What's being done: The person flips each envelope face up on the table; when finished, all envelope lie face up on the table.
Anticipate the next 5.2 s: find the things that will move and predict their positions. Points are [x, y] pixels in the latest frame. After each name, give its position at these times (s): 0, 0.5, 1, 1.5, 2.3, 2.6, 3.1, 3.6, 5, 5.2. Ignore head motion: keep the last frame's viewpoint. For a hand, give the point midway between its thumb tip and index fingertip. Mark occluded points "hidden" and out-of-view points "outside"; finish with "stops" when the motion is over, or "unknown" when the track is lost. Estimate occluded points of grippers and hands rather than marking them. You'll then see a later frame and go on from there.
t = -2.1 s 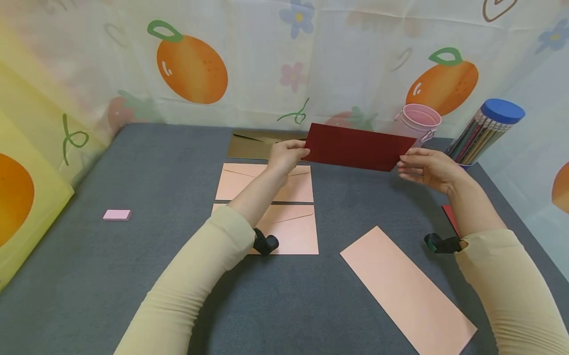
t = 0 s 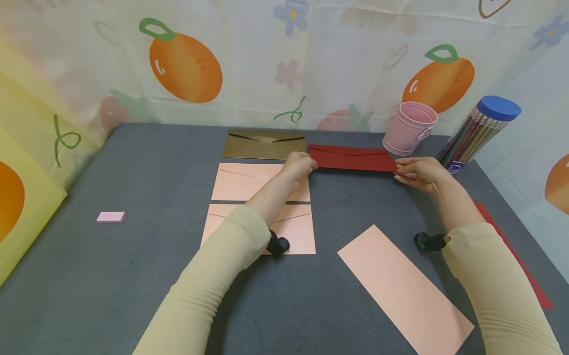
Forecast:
pink envelope: [403, 288] [403, 288] [403, 288] [403, 288] [403, 288] [403, 288] [403, 288] [402, 286] [381, 226] [378, 219]
left hand: [308, 161] [311, 158] [314, 159] [318, 160] [359, 218] [359, 233] [356, 242] [355, 241] [332, 201] [328, 196]
right hand: [389, 165] [389, 166] [391, 166] [399, 164] [382, 216] [379, 232] [378, 237] [376, 234] [381, 204] [390, 196]

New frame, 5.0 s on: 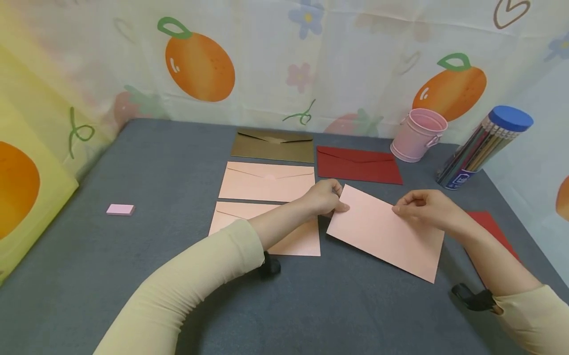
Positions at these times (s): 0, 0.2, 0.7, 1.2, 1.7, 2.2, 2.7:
pink envelope: [388, 231] [384, 224] [372, 194] [373, 187] [378, 178] [381, 181] [369, 184]
left hand: [339, 204] [335, 198] [323, 181] [320, 177] [322, 170] [321, 171] [313, 177]
right hand: [388, 208] [398, 202] [409, 193] [410, 195] [418, 190] [417, 185] [410, 186]

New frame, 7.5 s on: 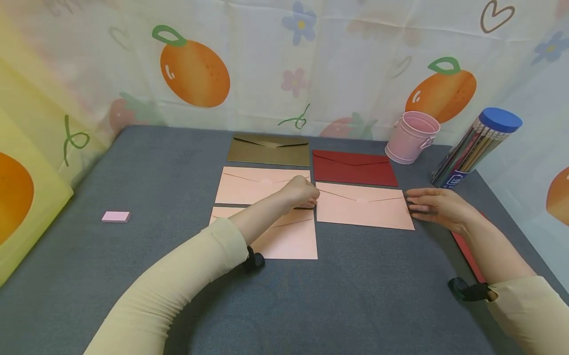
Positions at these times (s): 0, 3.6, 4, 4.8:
bright red envelope: [469, 255] [491, 259] [478, 245] [425, 219]
left hand: [312, 195] [458, 248] [440, 231] [379, 198]

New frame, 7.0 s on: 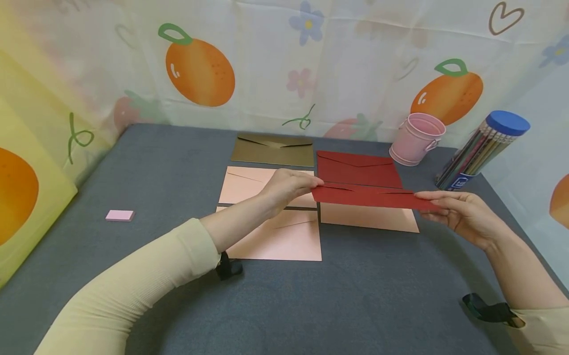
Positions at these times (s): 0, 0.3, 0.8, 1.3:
bright red envelope: [373, 196] [370, 207] [378, 233] [383, 252]
left hand: [313, 182] [315, 190] [325, 209] [329, 228]
right hand: [420, 197] [417, 207] [419, 222] [421, 235]

